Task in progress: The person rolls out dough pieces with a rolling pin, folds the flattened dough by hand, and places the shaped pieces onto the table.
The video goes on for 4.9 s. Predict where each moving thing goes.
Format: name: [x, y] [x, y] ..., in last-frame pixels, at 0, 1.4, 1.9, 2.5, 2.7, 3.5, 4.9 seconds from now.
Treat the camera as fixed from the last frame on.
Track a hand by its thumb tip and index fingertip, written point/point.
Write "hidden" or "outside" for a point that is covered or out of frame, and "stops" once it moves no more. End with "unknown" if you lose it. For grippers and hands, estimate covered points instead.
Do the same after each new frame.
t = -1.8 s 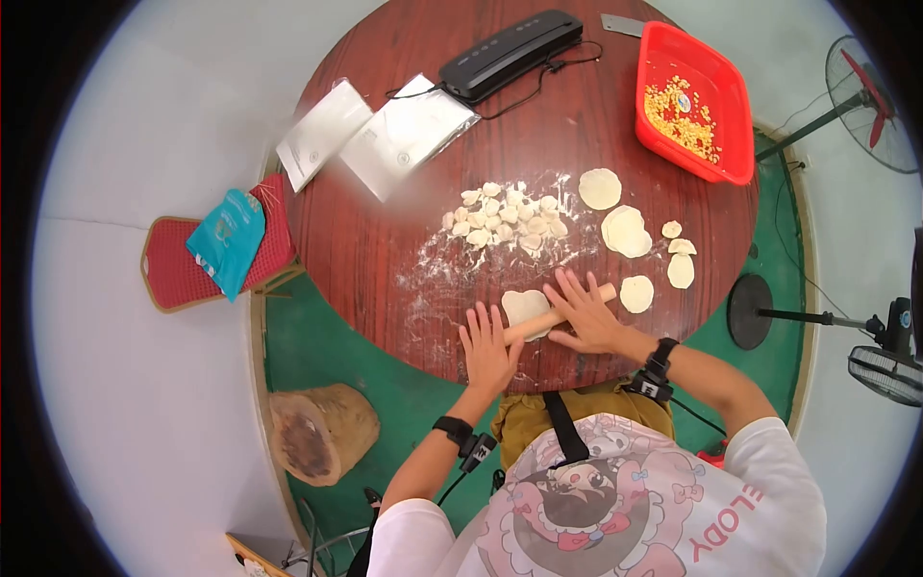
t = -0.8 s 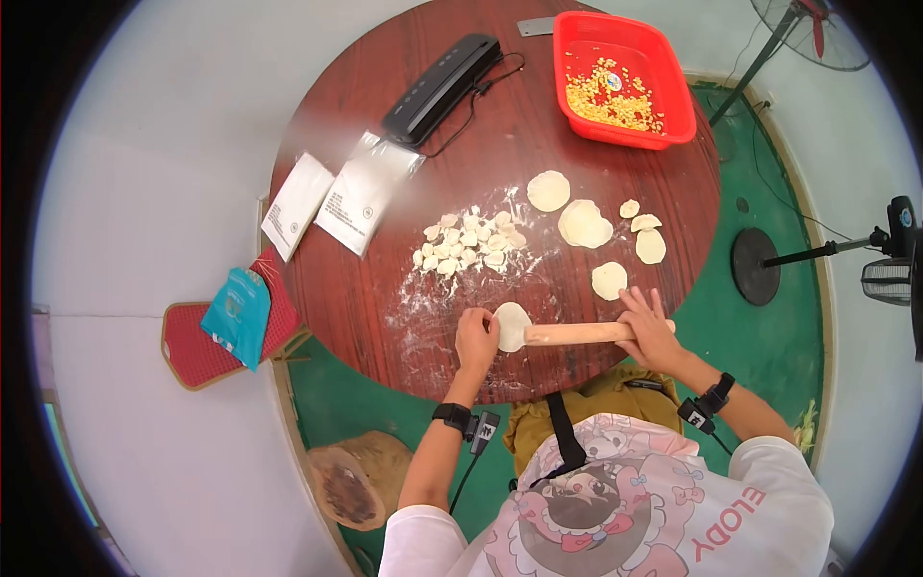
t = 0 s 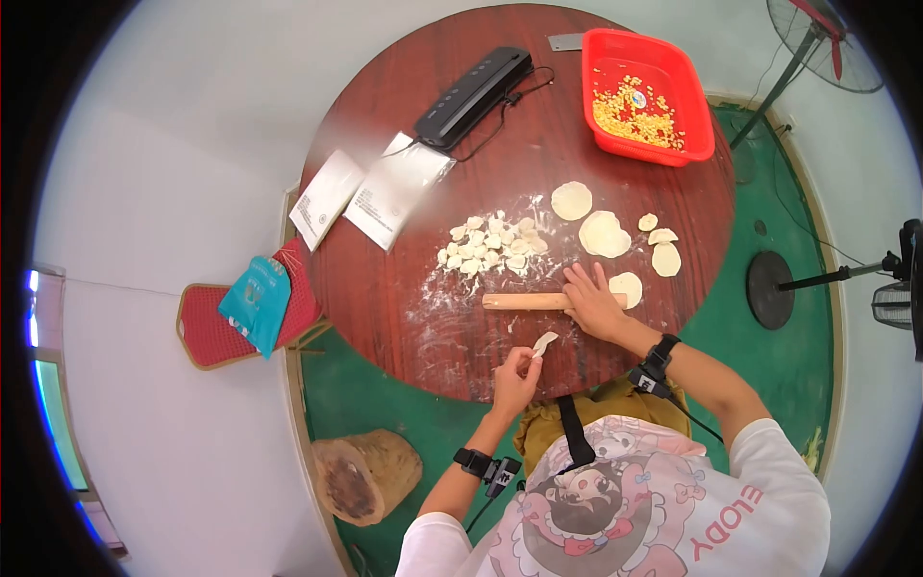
flat dough wrapper: [544, 343] [508, 336] [519, 329] [524, 331] [540, 339] [553, 339] [566, 322]
left hand: [538, 358]/[534, 357] [505, 344]/[491, 329] [519, 337]/[511, 327] [520, 333]/[513, 333] [530, 337]/[524, 337] [547, 363]/[525, 332] [554, 314]/[553, 311]
right hand: [570, 312]/[567, 289] [556, 350]/[552, 344] [550, 345]/[551, 343] [554, 343]/[549, 337] [542, 336]/[537, 315] [568, 332]/[569, 328] [573, 315]/[576, 317]

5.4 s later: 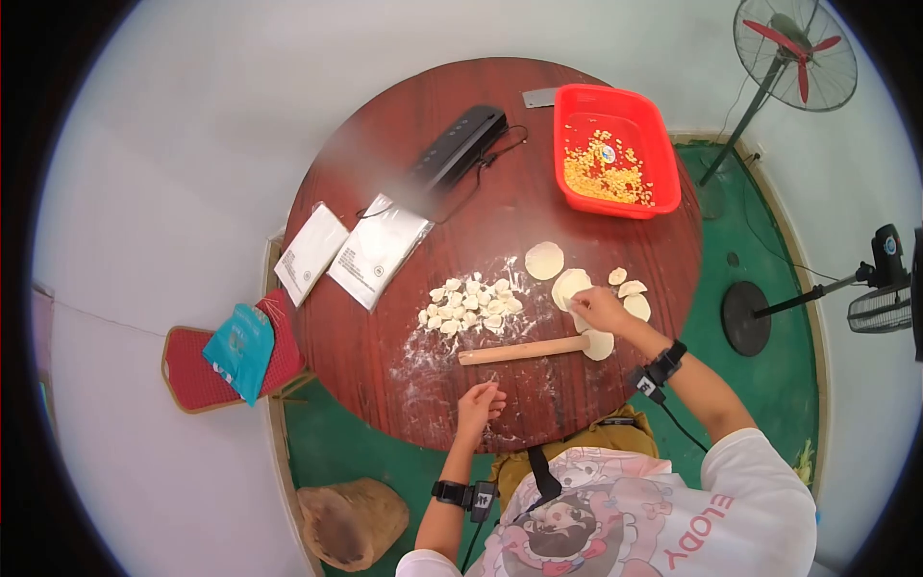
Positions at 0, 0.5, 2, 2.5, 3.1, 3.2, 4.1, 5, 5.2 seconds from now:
wooden rolling pin: [525, 351] [525, 351] [525, 351] [519, 359] [533, 342] [552, 338] [660, 417] [670, 375] [655, 354]
flat dough wrapper: [580, 307] [538, 262] [519, 243] stops
flat dough wrapper: [598, 343] [598, 343] [598, 343] [598, 343] [598, 343] [598, 343] [598, 343] [608, 347] [580, 354]
left hand: [493, 387]/[497, 384] [436, 449]/[440, 446] [485, 406]/[481, 402] [463, 441]/[459, 438] [456, 363]/[451, 358] [470, 347]/[468, 342] [599, 339]/[592, 328] [602, 334]/[596, 331] [572, 345]/[572, 339]
right hand: [569, 306]/[577, 309] [538, 255]/[539, 255] [542, 361]/[534, 344] [536, 367]/[529, 354] [553, 370]/[557, 351] [568, 371]/[576, 351] [650, 452]/[669, 442] [673, 411]/[685, 397] [664, 391]/[673, 375]

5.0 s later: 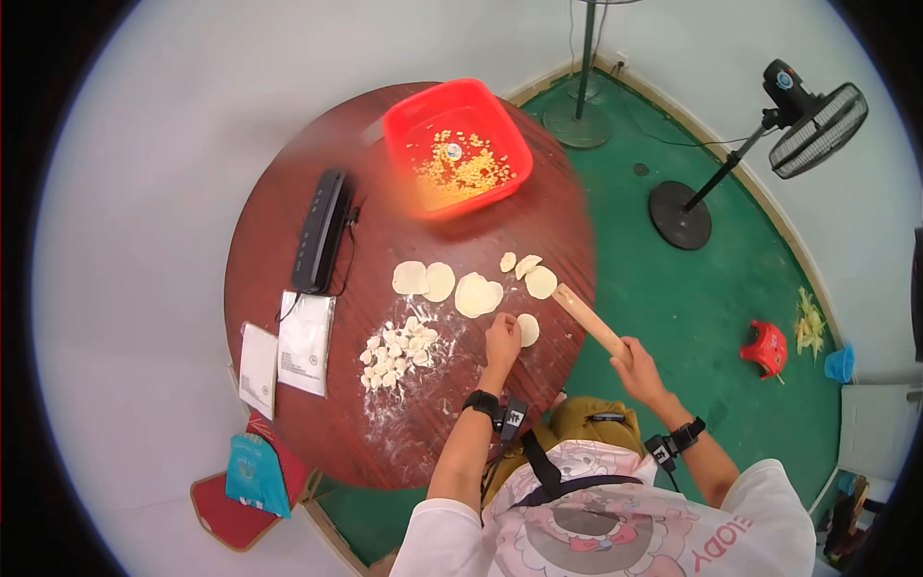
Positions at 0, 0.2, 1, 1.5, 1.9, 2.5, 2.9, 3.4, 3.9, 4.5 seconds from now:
wooden rolling pin: [597, 327] [571, 316] [514, 335] [509, 367] [499, 383] [483, 370] [506, 390] [489, 372] [497, 384] [508, 394]
flat dough wrapper: [526, 330] [504, 349] [489, 387] [485, 391] [486, 388] [483, 388] [485, 388] [478, 382] [484, 388] [484, 389]
left hand: [515, 322]/[511, 321] [493, 346]/[490, 340] [483, 401]/[479, 394] [464, 402]/[437, 393] [478, 402]/[454, 390] unknown
right hand: [614, 360]/[621, 341] [594, 347]/[598, 328] [548, 347]/[543, 329] [529, 369]/[519, 357] [506, 385]/[492, 367] [471, 345]/[451, 321] [511, 396]/[494, 366] [478, 364]/[457, 340] [495, 389]/[474, 359] [519, 411]/[492, 386]

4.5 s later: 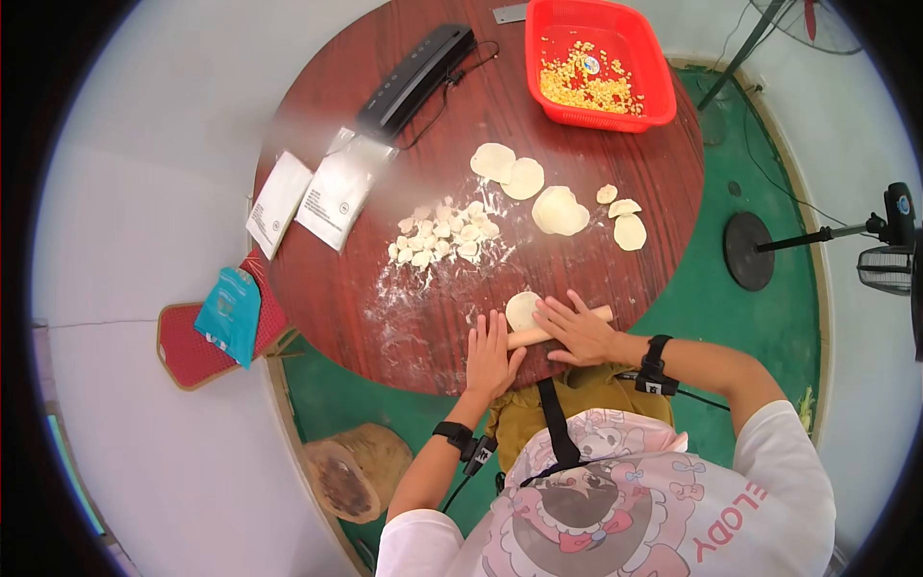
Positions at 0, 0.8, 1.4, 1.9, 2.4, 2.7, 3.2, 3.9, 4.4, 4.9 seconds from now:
wooden rolling pin: [548, 332] [595, 342] [636, 309] [638, 315] [635, 316] [629, 316] [579, 323] [528, 336] [528, 329] [515, 315]
flat dough wrapper: [525, 314] [531, 317] [533, 318] [544, 323] [563, 330] [526, 324] [512, 335] stops
left hand: [521, 347]/[498, 315] [522, 301]/[518, 294] [524, 301]/[519, 298] [541, 316]/[540, 313] [557, 325]/[555, 322] [505, 318]/[505, 315] [483, 329]/[469, 320] [494, 337]/[474, 312] [491, 324]/[471, 297] [478, 295]/[456, 268]
right hand: [551, 356]/[537, 315] [614, 344]/[613, 328] [652, 330]/[661, 312] [654, 336]/[662, 317] [651, 336]/[659, 318] [646, 337]/[653, 317] [600, 339]/[599, 317] [538, 332]/[535, 295] [531, 316]/[523, 282] [521, 279]/[510, 244]

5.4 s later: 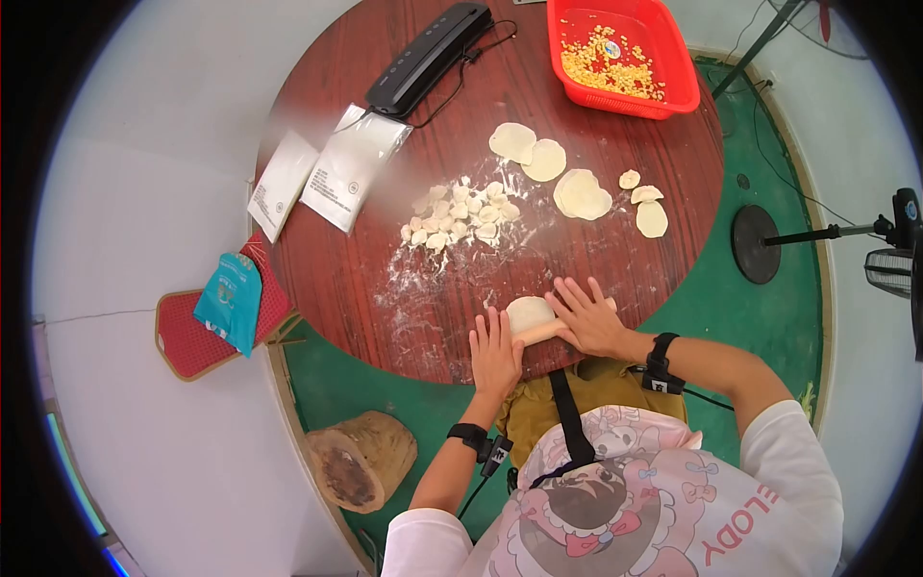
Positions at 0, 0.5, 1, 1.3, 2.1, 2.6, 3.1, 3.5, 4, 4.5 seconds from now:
wooden rolling pin: [552, 327] [541, 305] [551, 332] [555, 339] [579, 274] [585, 262] [586, 267] [585, 254] [589, 252] [586, 266]
left hand: [518, 339]/[500, 312] [501, 296]/[484, 266] [522, 345]/[499, 316] [533, 370]/[508, 335] [506, 330]/[500, 311] [527, 306]/[525, 294] [529, 301]/[527, 297] [532, 304]/[530, 299] [527, 305]/[523, 304] [527, 308]/[524, 305]
right hand: [560, 330]/[551, 293] [540, 281]/[530, 244] [560, 343]/[552, 299] [577, 367]/[558, 322] [613, 295]/[616, 273] [612, 281]/[615, 261] [608, 278]/[608, 246] [604, 268]/[606, 243] [597, 279]/[592, 253] [544, 308]/[536, 297]

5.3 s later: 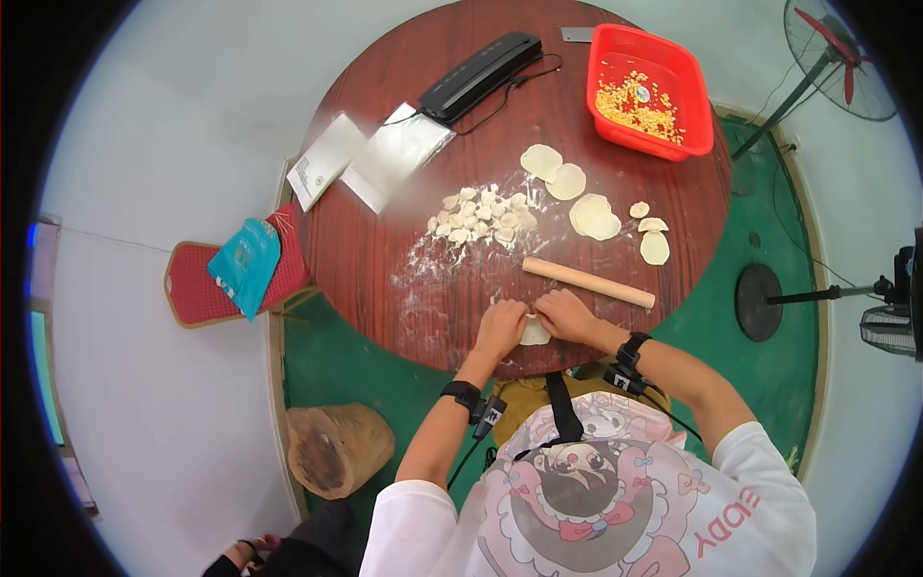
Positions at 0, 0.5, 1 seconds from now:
flat dough wrapper: [534, 330] [534, 331] [488, 314]
left hand: [524, 316]/[523, 312] [524, 328]/[522, 327] [487, 322]/[485, 318]
right hand: [541, 318]/[541, 313] [538, 322]/[539, 320] [503, 315]/[505, 312]

